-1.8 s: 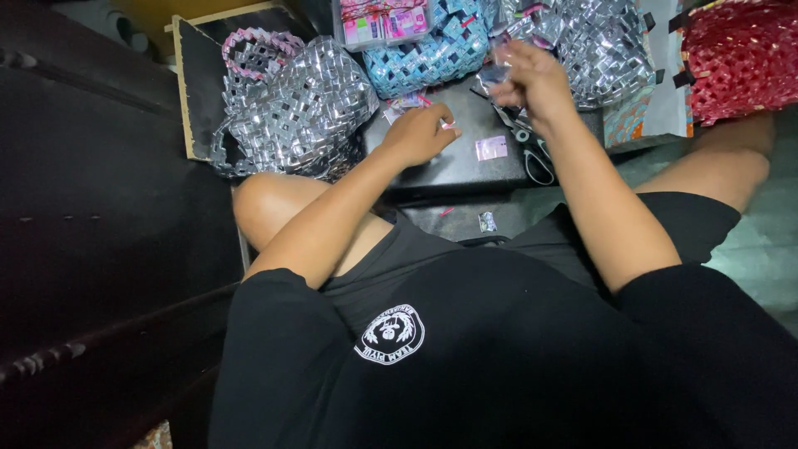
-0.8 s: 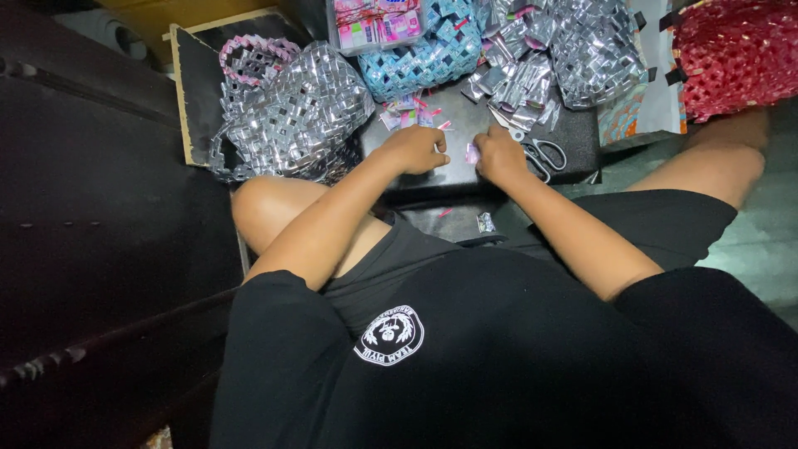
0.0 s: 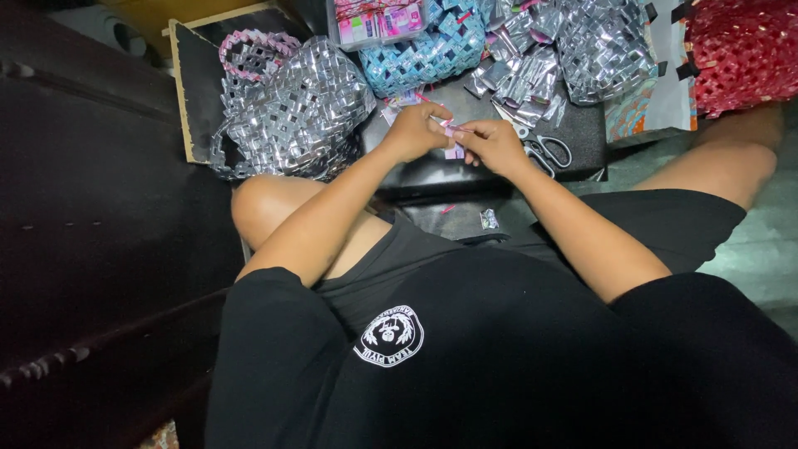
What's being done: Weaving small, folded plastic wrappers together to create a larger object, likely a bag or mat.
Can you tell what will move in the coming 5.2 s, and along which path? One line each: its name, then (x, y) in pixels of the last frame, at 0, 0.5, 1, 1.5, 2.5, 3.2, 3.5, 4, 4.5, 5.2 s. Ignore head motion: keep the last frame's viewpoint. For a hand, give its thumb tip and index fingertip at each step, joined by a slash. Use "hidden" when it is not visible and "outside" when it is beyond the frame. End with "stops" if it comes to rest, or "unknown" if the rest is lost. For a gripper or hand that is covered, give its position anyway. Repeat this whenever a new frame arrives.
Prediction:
pink and silver plastic wrapper: (453, 137) (447, 136) (446, 132) (455, 134) (466, 155) (478, 138) (461, 122) (455, 122) (466, 124) (458, 122)
pink plastic wrapper: hidden hidden (493, 142) hidden hidden hidden hidden hidden (512, 148) hidden
left hand: (448, 143)/(450, 118) (454, 136)/(431, 134) (447, 143)/(445, 132) (464, 134)/(439, 141) (476, 144)/(463, 138) (470, 131)/(470, 128) (456, 114)/(463, 108) (442, 116)/(453, 111) (454, 132)/(459, 132) (448, 123)/(442, 120)
right hand: (457, 134)/(453, 132) (460, 123)/(460, 128) (500, 138)/(499, 131) (470, 126)/(458, 115) (475, 134)/(469, 135) (478, 123)/(476, 134) (475, 139)/(468, 130) (450, 129)/(454, 128) (458, 124)/(465, 131) (460, 129)/(465, 131)

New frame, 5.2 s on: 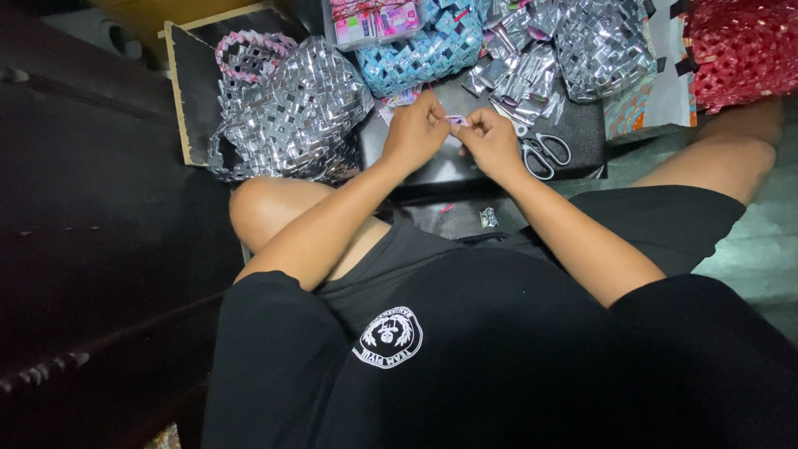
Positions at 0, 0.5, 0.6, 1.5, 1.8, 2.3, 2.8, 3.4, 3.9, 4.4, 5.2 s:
pink and silver plastic wrapper: (456, 121) (469, 123) (470, 125) (457, 136) (451, 138) (472, 130) (454, 126) (463, 129) (461, 129) (457, 131) (464, 124)
left hand: (446, 122)/(440, 119) (464, 131)/(454, 125) (461, 123)/(453, 119) (451, 123)/(444, 141) (447, 127)/(437, 142) (467, 141)/(463, 127) (451, 119)/(451, 122) (459, 138)/(454, 125) (462, 141)/(452, 122) (449, 118)/(449, 120) (467, 133)/(460, 111)
right hand: (458, 128)/(463, 130) (481, 121)/(492, 132) (477, 118)/(493, 130) (463, 133)/(462, 133) (456, 140)/(463, 148) (472, 125)/(484, 131) (466, 131)/(470, 130) (474, 128)/(473, 137) (467, 132)/(474, 134) (464, 130)/(465, 124) (474, 121)/(473, 130)

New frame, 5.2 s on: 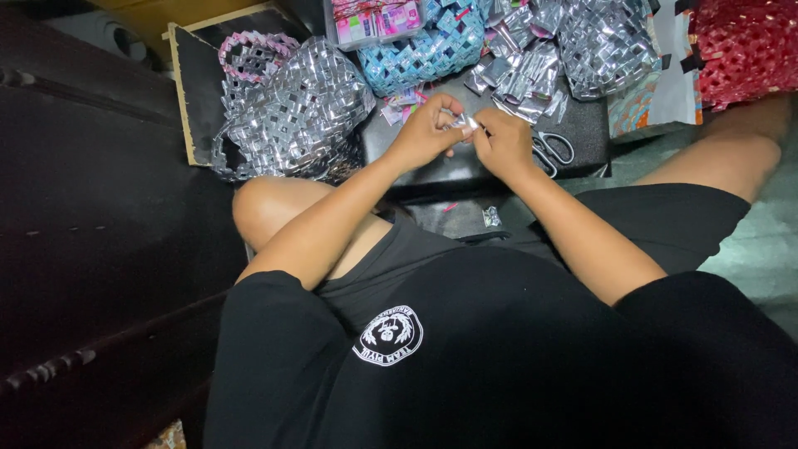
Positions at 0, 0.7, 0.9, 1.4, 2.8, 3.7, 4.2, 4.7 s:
pink and silver plastic wrapper: (465, 123) (460, 126) (461, 132) (460, 128) (485, 126) (480, 136) (473, 139) (476, 145)
left hand: (468, 133)/(461, 111) (466, 137)/(466, 110) (462, 124)/(458, 100) (466, 140)/(468, 119) (477, 129)/(479, 93) (478, 164)/(482, 106) (473, 158)/(487, 117) (476, 162)/(472, 142)
right hand: (475, 121)/(474, 130) (467, 130)/(464, 132) (469, 123)/(473, 126) (466, 130)/(471, 125) (469, 116)/(480, 111) (472, 121)/(473, 126) (470, 123)/(481, 138) (474, 121)/(484, 139)

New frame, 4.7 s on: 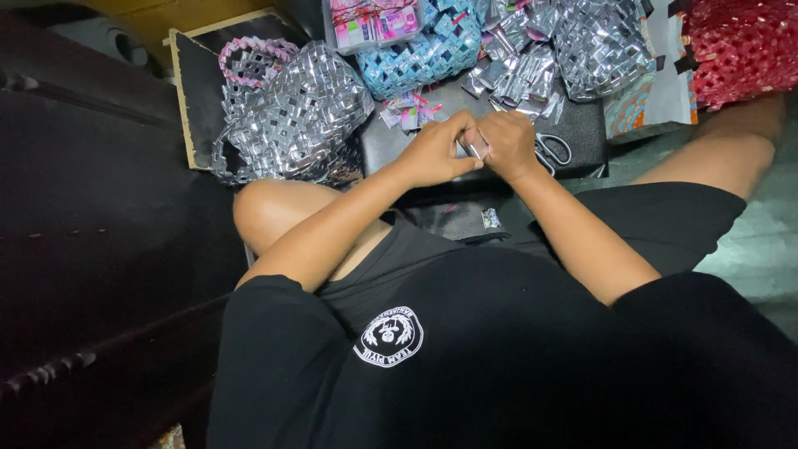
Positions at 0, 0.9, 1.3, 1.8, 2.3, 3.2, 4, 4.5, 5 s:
pink and silver plastic wrapper: (475, 145) (483, 138) (469, 141) (456, 128) (457, 123) hidden hidden hidden hidden
pink plastic wrapper: hidden hidden hidden hidden hidden (499, 146) (499, 146) (499, 146) (480, 145)
left hand: (475, 162)/(471, 141) (481, 163)/(469, 142) (475, 157)/(472, 121) (454, 135)/(454, 112) (455, 137)/(450, 102) (459, 162)/(461, 137) (457, 174)/(458, 154) (455, 176)/(455, 158) (451, 177)/(451, 162)
right hand: (472, 121)/(482, 139) (478, 118)/(488, 132) (465, 135)/(467, 136) (463, 134)/(462, 116) (464, 121)/(467, 109) (480, 111)/(481, 93) (452, 173)/(458, 131) (458, 164)/(451, 140) (485, 148)/(481, 129)

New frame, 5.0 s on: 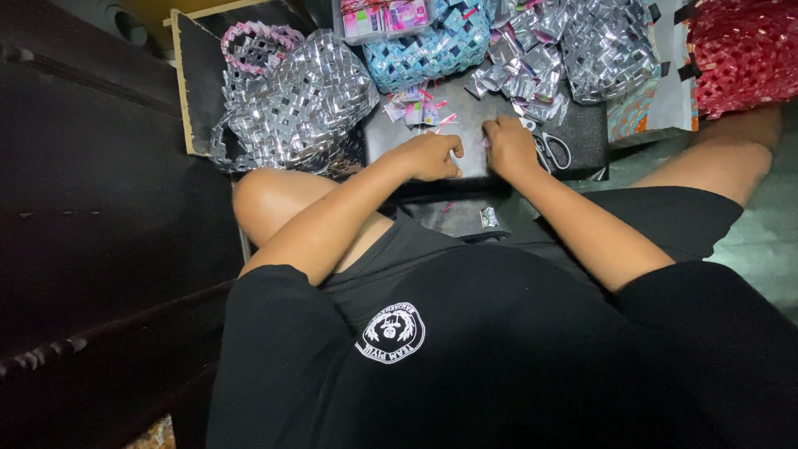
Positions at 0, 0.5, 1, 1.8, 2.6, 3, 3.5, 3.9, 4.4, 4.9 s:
pink plastic wrapper: (486, 142) (490, 137) (482, 133) (462, 125) (466, 126) (466, 127) (470, 135) (480, 130) (477, 132) (476, 144)
left hand: (456, 173)/(457, 158) (458, 175)/(457, 160) (456, 172)/(456, 158) (467, 137)/(465, 126) (466, 131)/(455, 140) (468, 131)/(456, 147) (476, 140)/(461, 146) (479, 143)/(472, 129) (472, 150)/(465, 146) (465, 170)/(464, 157)
right hand: (489, 146)/(486, 127) (498, 142)/(487, 124) (493, 141)/(493, 138) (472, 123)/(474, 115) (472, 115)/(472, 116) (469, 134)/(463, 116) (469, 157)/(469, 136) (473, 146)/(474, 133) (479, 159)/(474, 143) (475, 162)/(477, 152)

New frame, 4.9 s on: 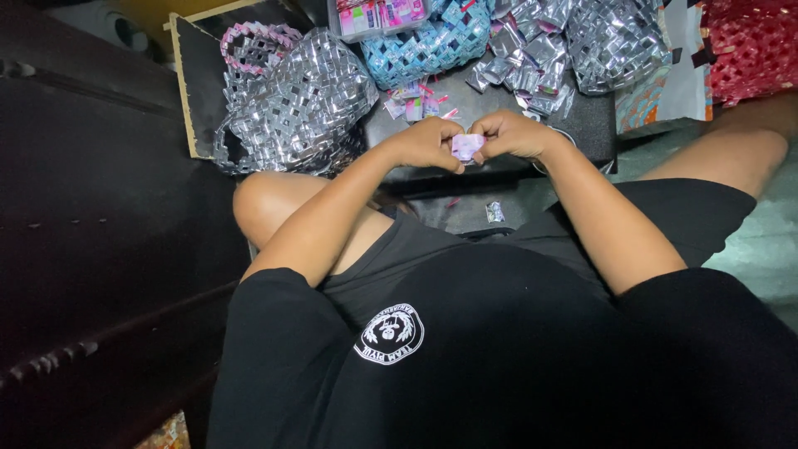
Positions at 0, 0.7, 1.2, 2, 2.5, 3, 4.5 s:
pink plastic wrapper: (468, 147) (470, 144) (478, 159) (475, 128) (455, 120) (457, 122) (454, 141)
left hand: (462, 170)/(461, 156) (464, 170)/(464, 157) (463, 164)/(468, 170) (471, 139)/(475, 133) (451, 115)/(461, 106) (445, 123)/(450, 120) (454, 141)/(449, 140)
right hand: (474, 161)/(476, 150) (475, 146)/(471, 146) (479, 142)/(473, 147) (498, 134)/(480, 134) (460, 134)/(450, 129) (458, 118)/(461, 124) (459, 134)/(462, 132)

